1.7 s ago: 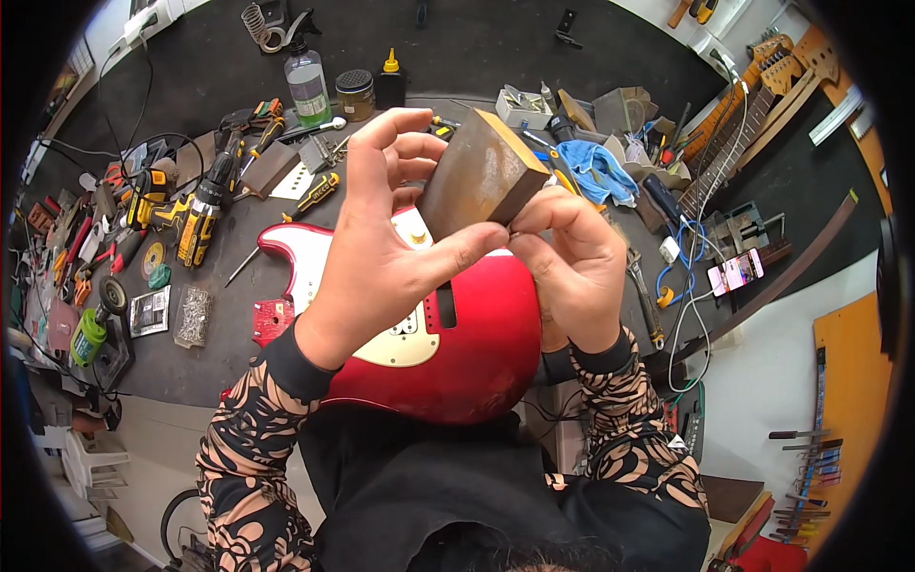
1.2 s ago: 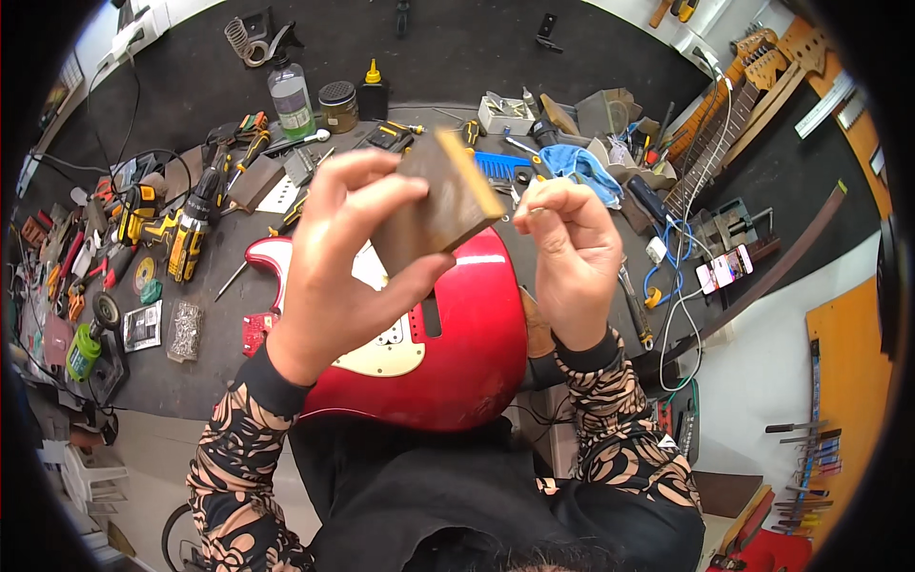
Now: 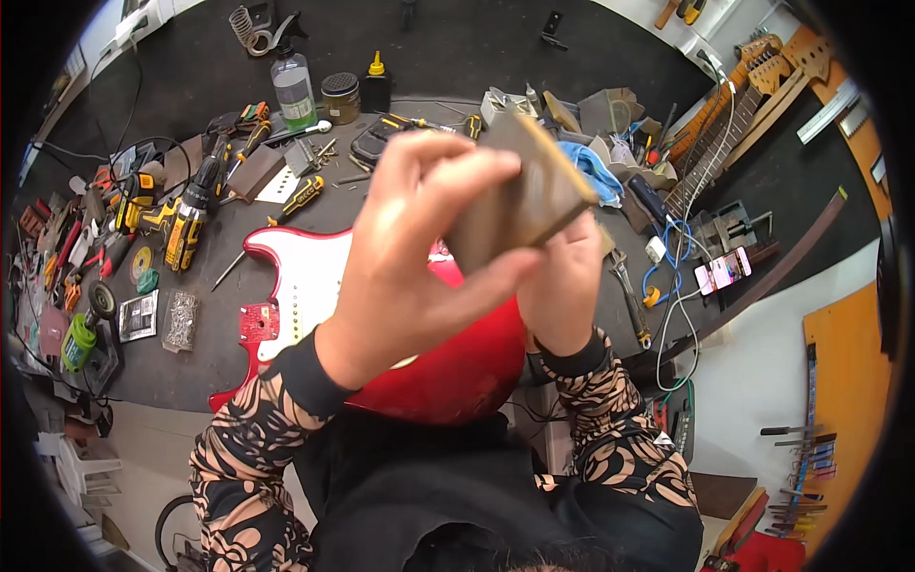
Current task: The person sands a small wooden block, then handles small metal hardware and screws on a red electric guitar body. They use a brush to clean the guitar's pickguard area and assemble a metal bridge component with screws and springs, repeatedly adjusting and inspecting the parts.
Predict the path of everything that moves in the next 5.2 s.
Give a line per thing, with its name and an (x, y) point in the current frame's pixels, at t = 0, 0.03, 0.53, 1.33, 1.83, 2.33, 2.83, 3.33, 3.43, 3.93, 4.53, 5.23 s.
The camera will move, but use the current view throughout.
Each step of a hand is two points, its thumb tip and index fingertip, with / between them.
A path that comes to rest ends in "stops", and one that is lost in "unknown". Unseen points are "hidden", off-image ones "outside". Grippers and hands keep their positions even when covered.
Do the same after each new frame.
brown sanding block: (520, 189) (519, 209) (466, 195) (452, 170) (506, 209) (443, 168) (441, 172) (445, 162) (457, 186) (489, 202) (436, 177) (421, 187)
small metal ring nut: hidden hidden (547, 199) (503, 219) (511, 209) (520, 198) (492, 226) (500, 223) (516, 200) (503, 213) (487, 230) (472, 211)
left hand: (511, 253)/(505, 153) (511, 265)/(508, 169) (477, 254)/(420, 157) (470, 224)/(385, 119) (501, 264)/(495, 166) (475, 231)/(385, 132) (480, 243)/(371, 121) (483, 233)/(376, 109) (481, 260)/(421, 144) (474, 275)/(476, 170) (470, 240)/(374, 132) (427, 199)/(377, 146)
right hand: (534, 210)/(514, 184) (541, 208)/(520, 180) (565, 200)/(545, 195) (518, 217)/(502, 211) (538, 203)/(512, 161) (536, 198)/(512, 192) (497, 227)/(484, 216) (509, 223)/(505, 216) (517, 209)/(510, 200) (499, 224)/(488, 202) (489, 236)/(485, 222) (488, 217)/(469, 207)

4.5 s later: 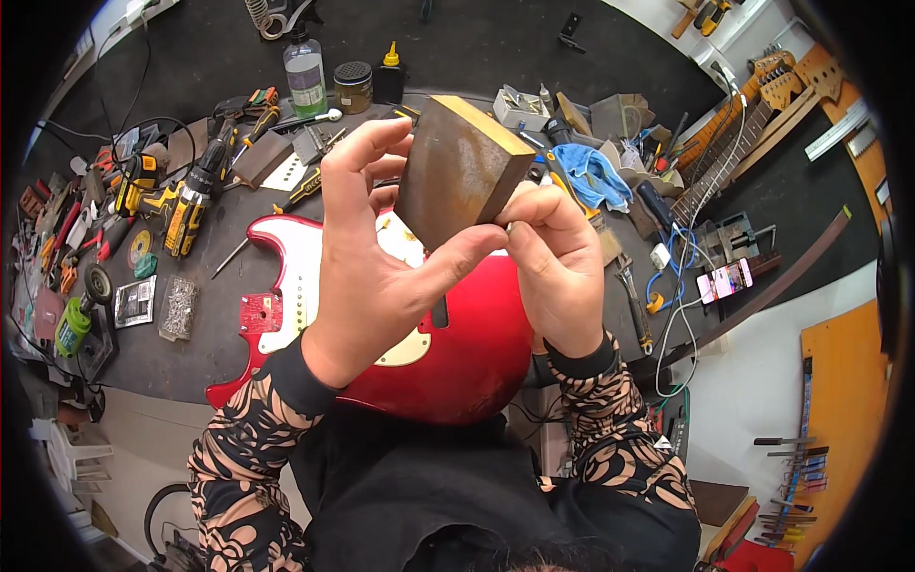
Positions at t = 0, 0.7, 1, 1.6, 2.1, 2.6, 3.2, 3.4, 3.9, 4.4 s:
brown sanding block: (462, 170) (443, 179) (437, 211) (411, 215) (413, 216) (417, 217) (427, 226) (424, 226) (414, 197) (452, 239)
small metal ring nut: (509, 227) (494, 208) (474, 193) (433, 223) (435, 221) (438, 223) (449, 209) (446, 217) (453, 222) hidden
left hand: (492, 237)/(400, 119) (451, 192)/(398, 135) (390, 186)/(421, 168) (360, 191)/(410, 179) (361, 193)/(415, 177) (365, 195)/(416, 178) (395, 209)/(410, 177) (401, 218)/(401, 173) (444, 258)/(394, 163) (459, 306)/(468, 241)
right hand: (511, 234)/(508, 220) (510, 214)/(491, 203) (477, 203)/(478, 186) (448, 236)/(437, 213) (452, 232)/(445, 212) (460, 231)/(453, 218) (465, 222)/(466, 216) (464, 222)/(463, 216) (455, 230)/(454, 216) (476, 224)/(462, 217)

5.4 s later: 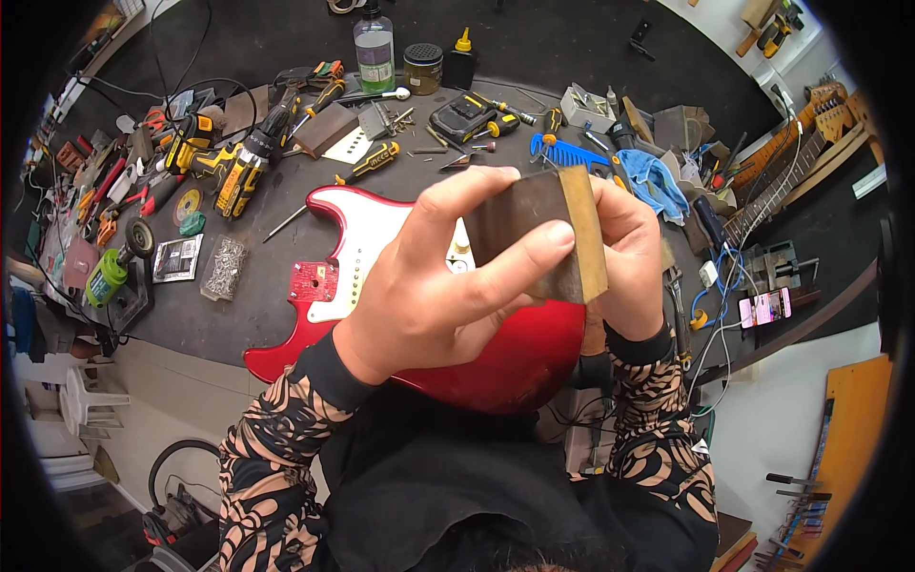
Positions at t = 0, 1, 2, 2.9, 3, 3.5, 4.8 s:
brown sanding block: (543, 233) (545, 244) (518, 182) (351, 96) (350, 107) (339, 128) (339, 128)
small metal ring nut: hidden hidden hidden (506, 170) (495, 170) (443, 188) (301, 231)
left hand: (532, 297)/(567, 248) (518, 286)/(570, 257) (512, 247)/(516, 163) (363, 111)/(347, 80) (356, 120)/(348, 91) (435, 184)/(440, 198) (123, 300)/(120, 303)
right hand: (557, 225)/(549, 212) (558, 209)/(527, 189) (542, 198)/(520, 171) (516, 162)/(505, 167) (510, 163)/(499, 167) (458, 178)/(446, 185) (305, 226)/(314, 238)

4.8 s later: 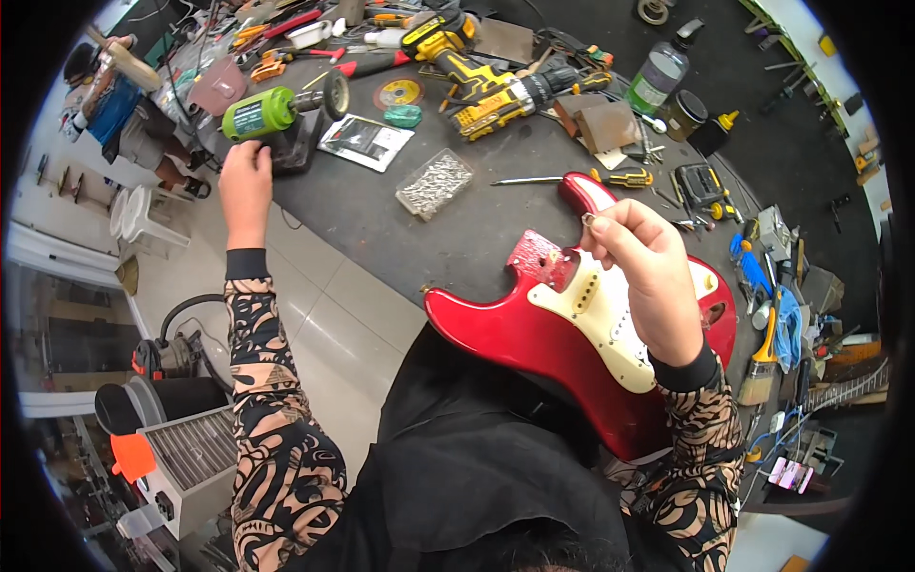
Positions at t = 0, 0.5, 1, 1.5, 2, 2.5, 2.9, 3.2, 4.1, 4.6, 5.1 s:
small metal ring nut: (588, 219) (590, 223) (583, 226) (581, 224) (585, 235) (586, 248) (580, 255) (579, 256) (578, 255) (575, 249) (553, 237)
green polishing compound lump: (403, 116) (403, 116) (403, 116) (403, 116) (403, 116) (410, 113) (346, 134) (345, 133) (342, 135) (368, 126) (386, 125)
left hand: (265, 146)/(258, 147) (267, 151)/(263, 146) (267, 151)/(263, 143) (266, 151)/(261, 141) (293, 156)/(293, 141) (409, 124)/(393, 109) (361, 137)/(342, 142) (360, 135)/(340, 140) (356, 136)/(336, 145) (379, 134)/(356, 123) (543, 244)/(550, 242)
right hand: (600, 220)/(595, 233) (599, 222)/(595, 238) (593, 229)/(585, 237) (591, 226)/(582, 237) (594, 235)/(586, 242) (596, 251)/(590, 255) (589, 259)/(586, 262) (588, 259)/(585, 262) (586, 258)/(584, 263) (588, 251)/(580, 257) (561, 240)/(557, 246)

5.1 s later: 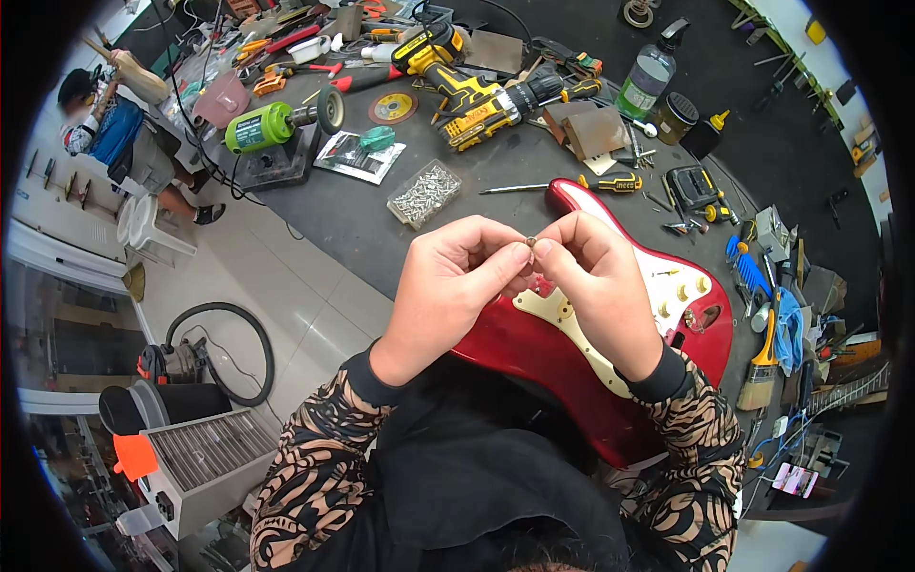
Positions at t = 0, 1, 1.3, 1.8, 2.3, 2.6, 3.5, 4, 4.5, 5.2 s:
small metal ring nut: (530, 242) (338, 137) (333, 137) (338, 135) (332, 142) (463, 186) (538, 256) (371, 146) (339, 136) (336, 137)
left hand: (520, 249)/(528, 247) (333, 140)/(338, 141) (328, 140)/(333, 141) (334, 139)/(338, 141) (327, 145)/(333, 145) (449, 194)/(456, 192) (531, 255)/(532, 259) (367, 156)/(373, 157) (333, 139)/(337, 142) (333, 138)/(336, 140)
right hand: (538, 245)/(535, 251) (558, 288)/(550, 287) (556, 292)/(548, 291) (555, 294)/(547, 293) (554, 290)/(546, 288) (546, 257)/(539, 253) (548, 259)/(545, 261) (543, 262)/(540, 257) (520, 287)/(518, 282) (519, 291)/(517, 284)

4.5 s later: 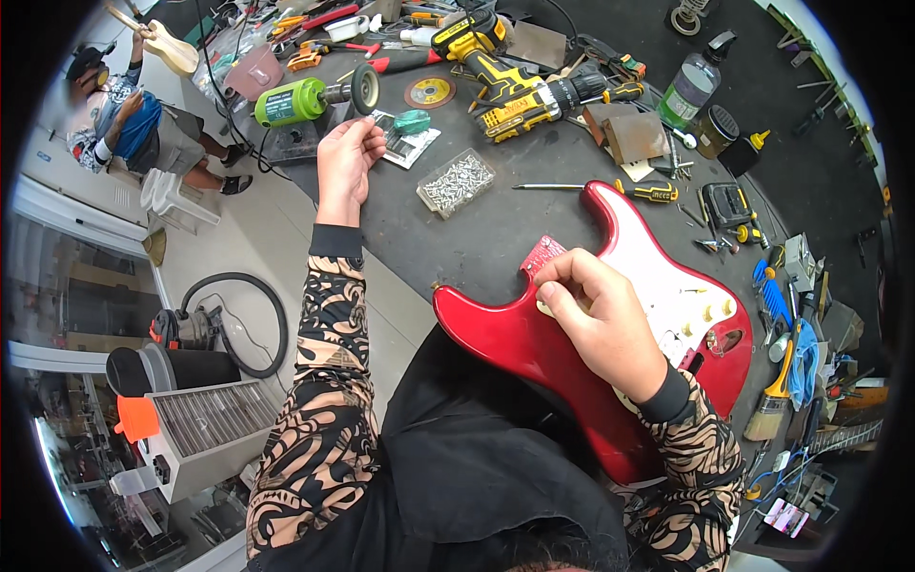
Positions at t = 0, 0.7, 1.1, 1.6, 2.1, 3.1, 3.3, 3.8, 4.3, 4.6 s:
small metal ring nut: (373, 116) (370, 117) (360, 117) (490, 180) (575, 250) (564, 262) (565, 266) (567, 253) (501, 179) (447, 149)
left hand: (367, 119)/(370, 122) (367, 118)/(370, 120) (354, 117)/(359, 120) (476, 186)/(481, 187) (564, 253)/(564, 254) (553, 259)/(559, 263) (564, 264)/(561, 270) (562, 253)/(560, 263) (484, 182)/(489, 189) unknown
right hand: (547, 289)/(546, 284) (545, 293)/(544, 286) (545, 292)/(544, 287) (562, 263)/(558, 256) (584, 256)/(579, 254) (574, 261)/(567, 271) (573, 260)/(567, 270) (577, 255)/(570, 265) (574, 259)/(571, 263) (556, 277)/(553, 275)

